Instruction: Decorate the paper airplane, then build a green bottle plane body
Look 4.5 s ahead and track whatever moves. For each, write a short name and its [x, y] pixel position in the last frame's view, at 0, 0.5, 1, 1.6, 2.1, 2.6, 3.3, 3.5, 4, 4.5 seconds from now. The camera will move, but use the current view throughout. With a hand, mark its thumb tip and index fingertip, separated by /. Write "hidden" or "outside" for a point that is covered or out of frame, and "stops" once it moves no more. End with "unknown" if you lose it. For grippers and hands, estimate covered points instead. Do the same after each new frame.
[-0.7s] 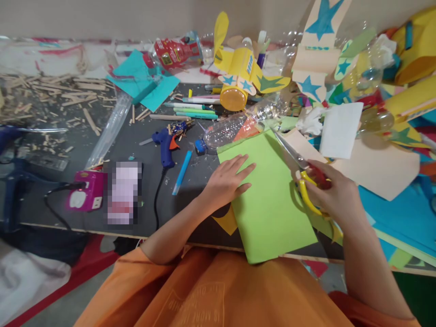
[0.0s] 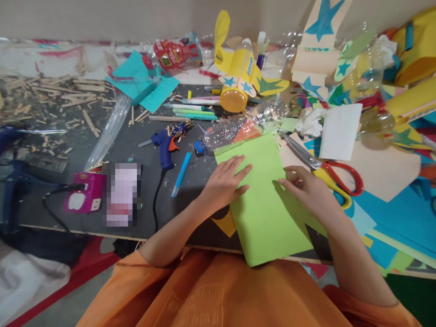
wide light green paper sheet: [272, 198] [314, 168] [405, 100] [365, 120] [303, 177] [293, 175] [277, 169] [277, 169] [257, 165] [258, 166]
clear plastic bottle with blue cap: [240, 126] [240, 126] [240, 126] [251, 169] [240, 166] [245, 156] [249, 145] [251, 147] [245, 142] [254, 141]
left hand: [248, 185]/[250, 168] [244, 183]/[248, 166] [234, 157]/[237, 135] [231, 156]/[253, 152] [239, 161]/[231, 139] [232, 146]/[230, 138] [235, 153]/[236, 134] [235, 154]/[237, 132] [228, 149]/[239, 150] [240, 157]/[239, 142]

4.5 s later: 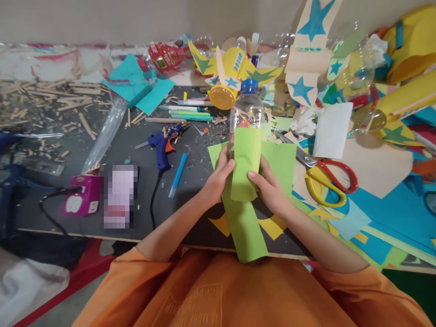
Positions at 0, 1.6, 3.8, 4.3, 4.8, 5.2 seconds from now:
wide light green paper sheet: [252, 165] [235, 168] [256, 166] [257, 167] [257, 167] [254, 169]
clear plastic bottle with blue cap: [247, 141] [260, 149] [244, 155] stops
right hand: [247, 171]/[243, 148] [248, 166]/[268, 133] unknown

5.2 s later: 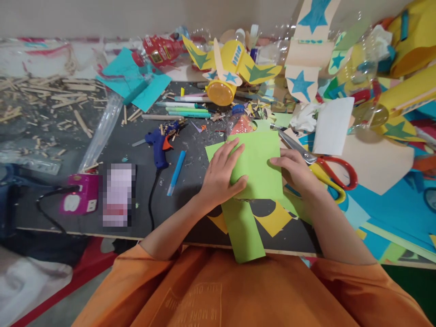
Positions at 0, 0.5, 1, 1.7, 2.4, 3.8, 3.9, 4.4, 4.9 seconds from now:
clear plastic bottle with blue cap: [240, 153] [241, 153] [245, 153] [255, 150] [254, 151] [258, 147] [259, 147] [256, 148] [261, 150]
left hand: [249, 179]/[246, 146] [249, 179]/[246, 146] [238, 181]/[238, 143] [250, 188]/[250, 150] [246, 180]/[241, 143] [245, 191]/[258, 169] [250, 189]/[256, 159] [258, 192]/[248, 147] [256, 190]/[250, 152]
right hand: [262, 160]/[262, 163] [251, 164]/[254, 168] [255, 159]/[256, 153] [264, 155]/[258, 139] [253, 163]/[251, 144] [255, 159]/[261, 139] [255, 159]/[258, 142] [257, 159]/[252, 151] [268, 157]/[249, 156]

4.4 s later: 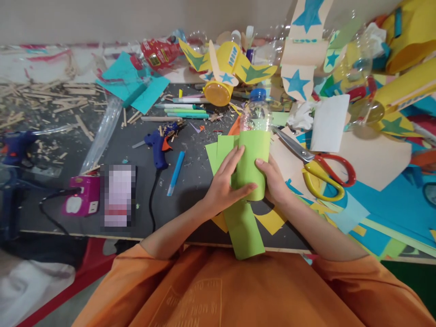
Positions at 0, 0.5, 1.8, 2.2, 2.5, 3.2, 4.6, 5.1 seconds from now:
clear plastic bottle with blue cap: [254, 146] [258, 148] [266, 148] [261, 151] [257, 149] [255, 147] [261, 148] [264, 147]
left hand: [256, 190]/[246, 146] [254, 188]/[248, 151] [213, 155]/[235, 139] [251, 186]/[245, 146] [250, 182]/[241, 144] [249, 186]/[245, 146] [257, 193]/[246, 152] [224, 165]/[231, 138]
right hand: [254, 157]/[250, 150] [265, 155]/[247, 155] [268, 156]/[255, 153] [252, 162]/[251, 153] [256, 160]/[248, 146] [255, 160]/[249, 151] [261, 161]/[247, 145] [267, 154]/[254, 151]

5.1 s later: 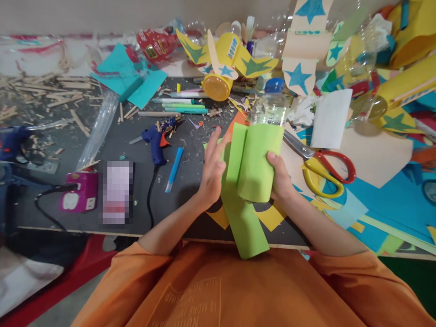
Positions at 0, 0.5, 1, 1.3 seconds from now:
left hand: [222, 161]/[229, 134] [247, 177]/[250, 143] [258, 191]/[244, 145] [260, 191]/[247, 147]
right hand: [266, 150]/[253, 147] [261, 151]/[250, 146] [261, 149]/[255, 144] [254, 156]/[255, 146]

